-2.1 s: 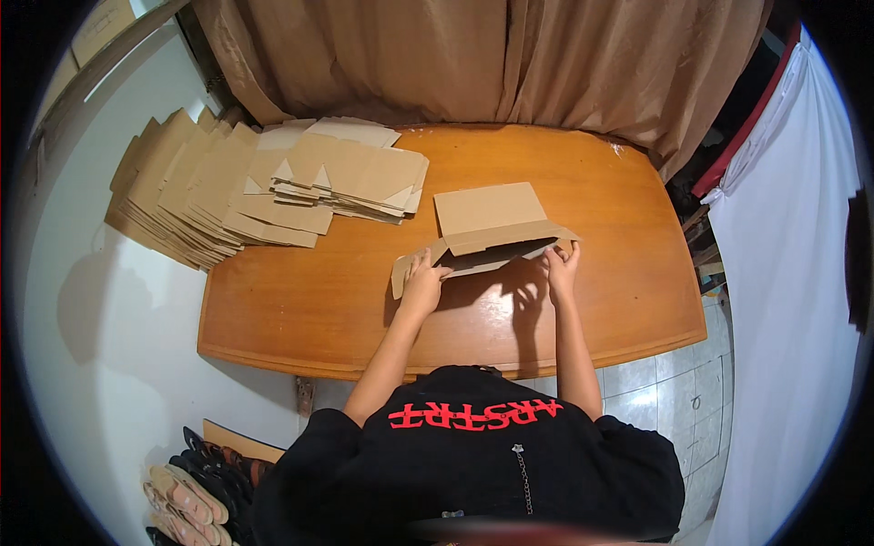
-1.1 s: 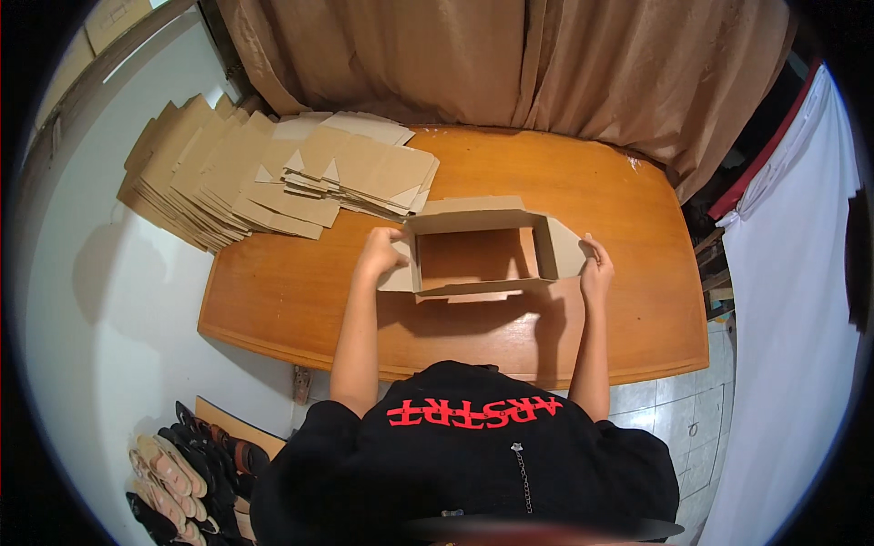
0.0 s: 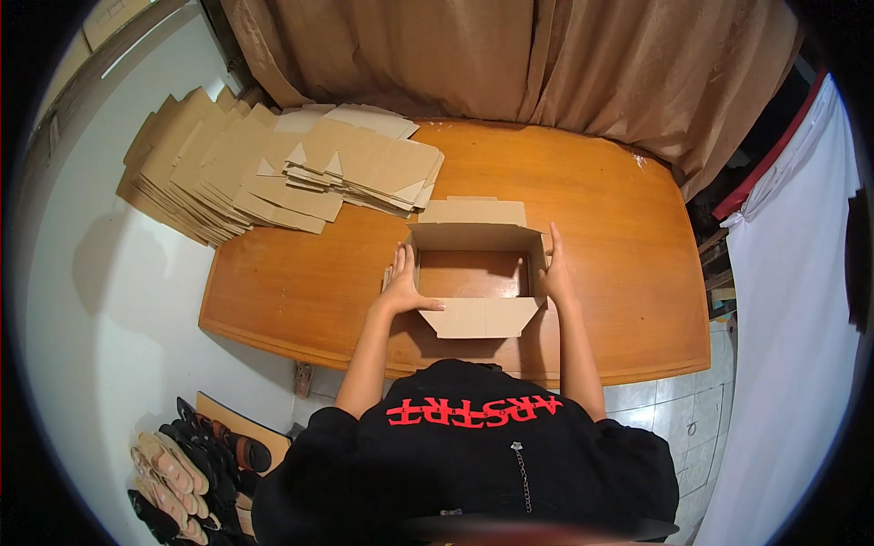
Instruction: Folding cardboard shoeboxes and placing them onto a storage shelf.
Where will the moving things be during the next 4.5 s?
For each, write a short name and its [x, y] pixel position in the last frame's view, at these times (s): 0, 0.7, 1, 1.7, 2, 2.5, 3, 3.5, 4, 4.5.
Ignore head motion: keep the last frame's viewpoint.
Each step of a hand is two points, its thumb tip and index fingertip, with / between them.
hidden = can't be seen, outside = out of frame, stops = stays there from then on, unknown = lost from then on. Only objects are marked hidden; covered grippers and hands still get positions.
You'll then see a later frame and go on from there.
left hand: [442, 312]/[405, 247] [453, 302]/[431, 249] [461, 299]/[450, 254] [468, 298]/[456, 263] [466, 298]/[455, 266] [474, 296]/[463, 268] [493, 303]/[492, 277] [495, 303]/[491, 273] [473, 292]/[469, 264] [445, 278]/[431, 256]
right hand: [543, 271]/[551, 233] [569, 261]/[577, 260] [588, 254]/[582, 251] [520, 279]/[552, 246] [516, 282]/[556, 242] [513, 292]/[558, 245] [512, 289]/[557, 246] [510, 292]/[553, 246] [509, 285]/[552, 246] [509, 274]/[532, 234]

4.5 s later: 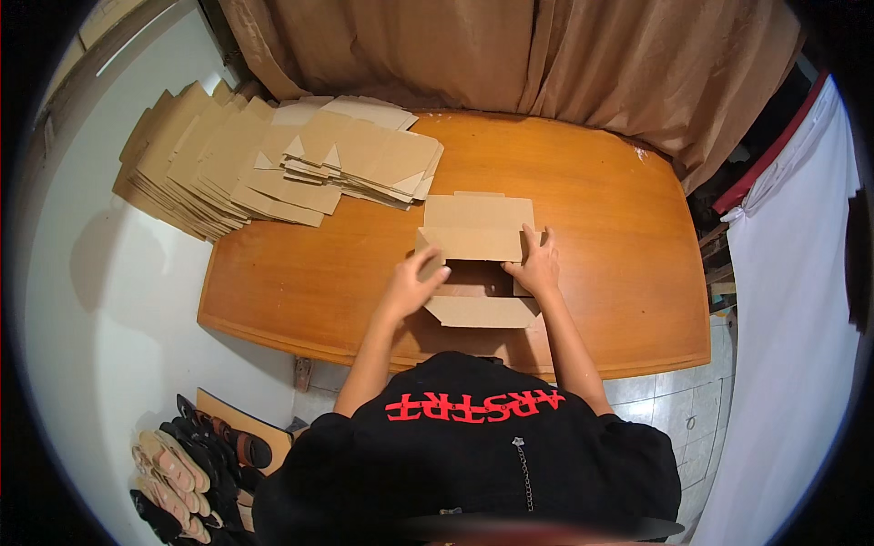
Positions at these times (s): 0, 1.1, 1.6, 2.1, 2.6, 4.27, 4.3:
brown cardboard shoebox: [478, 263] [481, 259] [483, 253] [478, 255] [487, 224] [472, 235] [473, 234]
left hand: [445, 270]/[430, 249] [458, 313]/[455, 291] [452, 258]/[428, 232] [437, 263]/[415, 250] [459, 253]/[428, 213] [441, 250]/[424, 230] [441, 251]/[425, 232]
right hand: [509, 266]/[532, 226] [514, 252]/[536, 229] [513, 261]/[535, 232] [521, 252]/[552, 233] [544, 241]/[570, 227] [500, 265]/[518, 241] [500, 266]/[516, 243]

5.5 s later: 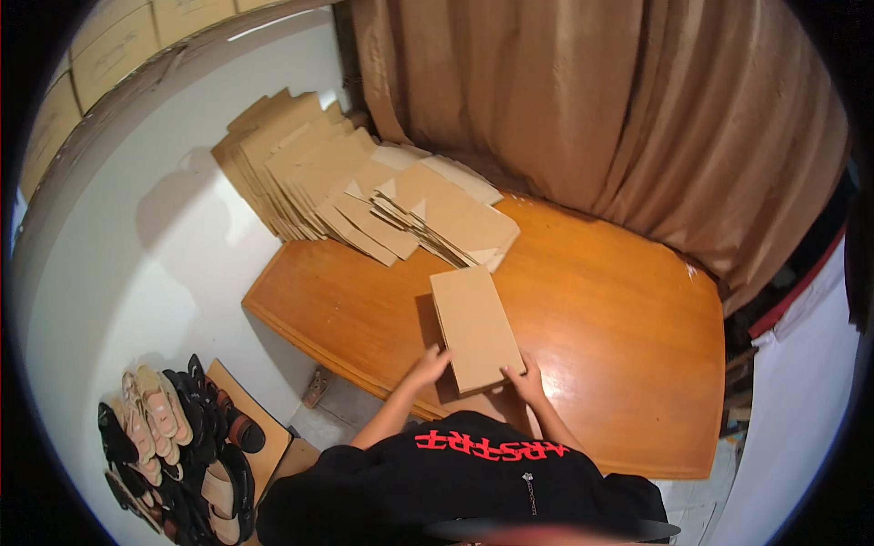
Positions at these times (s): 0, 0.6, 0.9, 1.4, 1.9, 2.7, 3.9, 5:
brown cardboard shoebox: [475, 328] [406, 84] outside outside outside hidden hidden hidden
left hand: [450, 352]/[436, 343] [395, 213]/[345, 140] outside unknown
right hand: [502, 369]/[516, 349] [442, 185]/[475, 145] outside outside outside outside [479, 273]/[485, 255] [470, 244]/[474, 238]

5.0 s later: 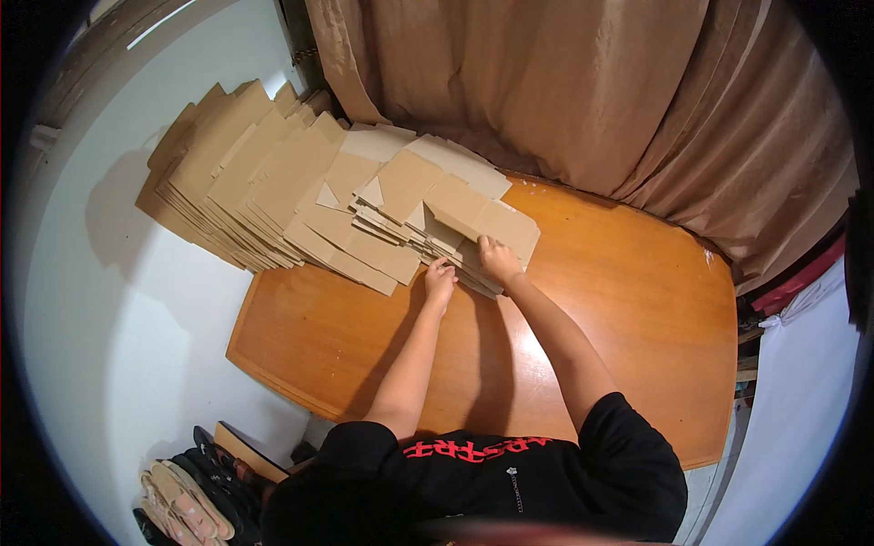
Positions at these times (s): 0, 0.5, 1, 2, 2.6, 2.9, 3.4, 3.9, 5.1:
brown cardboard shoebox: [459, 221] [459, 219] [556, 253] [566, 364] [562, 369] stops
left hand: [453, 268]/[447, 259] [478, 281]/[473, 281] [510, 317]/[512, 312] [494, 351]/[493, 345] [514, 375]/[486, 348] [512, 395]/[489, 341] [512, 379]/[511, 339] [538, 420]/[539, 360] [489, 364]/[468, 345]
right hand: [482, 250]/[485, 242] [529, 243]/[528, 237] [590, 342]/[591, 330] [643, 389]/[653, 383] [620, 389]/[642, 378] [623, 377]/[642, 357] [607, 397]/[620, 371] [655, 388]/[647, 386] [586, 381]/[627, 353]

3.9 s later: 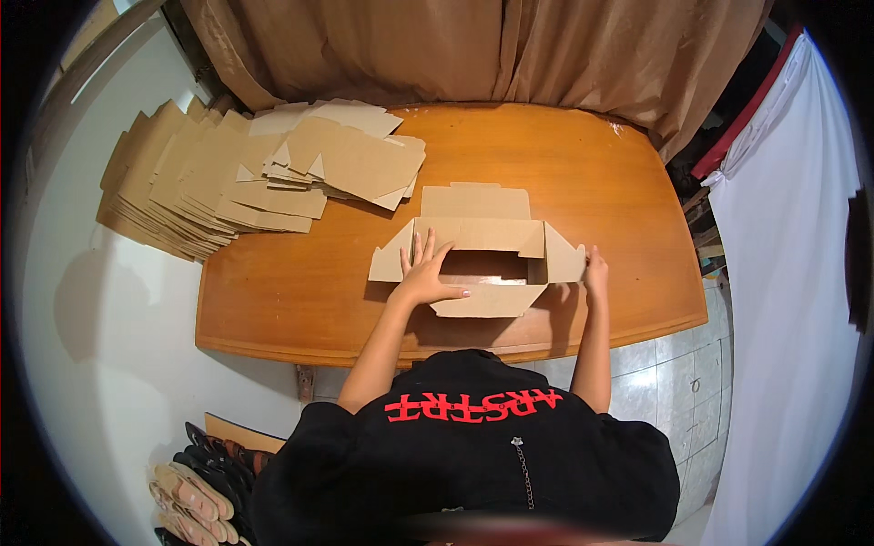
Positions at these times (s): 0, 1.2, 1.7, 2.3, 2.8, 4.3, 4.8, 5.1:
brown cardboard shoebox: [478, 254] [471, 250] [470, 250] [474, 251] [475, 247] [469, 216] [435, 235] [442, 232]
left hand: [466, 302]/[450, 245] [400, 259]/[379, 250] [464, 284]/[450, 262] [464, 292]/[449, 269] [451, 319]/[454, 281] [435, 239]/[397, 205] [477, 284]/[487, 264] [468, 291]/[456, 271]
right hand: [589, 249]/[582, 252] [507, 256]/[538, 218] [505, 252]/[532, 218] [504, 252]/[532, 219] [512, 238]/[536, 219] [525, 231]/[554, 215] [507, 223]/[515, 216] [506, 234]/[525, 226]

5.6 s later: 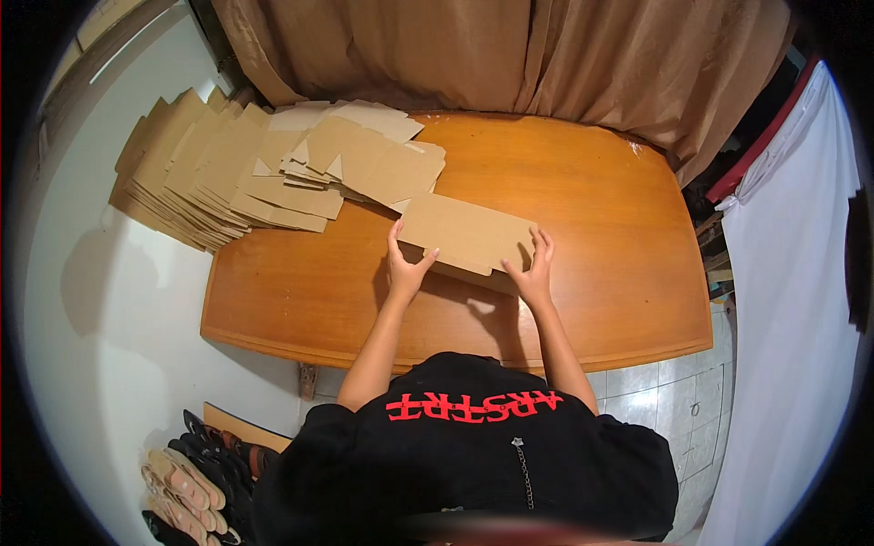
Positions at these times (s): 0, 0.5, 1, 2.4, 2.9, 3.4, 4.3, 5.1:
brown cardboard shoebox: [467, 242] [469, 235] [448, 257] hidden hidden hidden hidden hidden
left hand: [434, 251]/[400, 223] [440, 251]/[421, 230] [405, 252]/[398, 233] unknown
right hand: [509, 258]/[535, 231] [492, 269]/[501, 251] [482, 305]/[497, 275] outside unknown

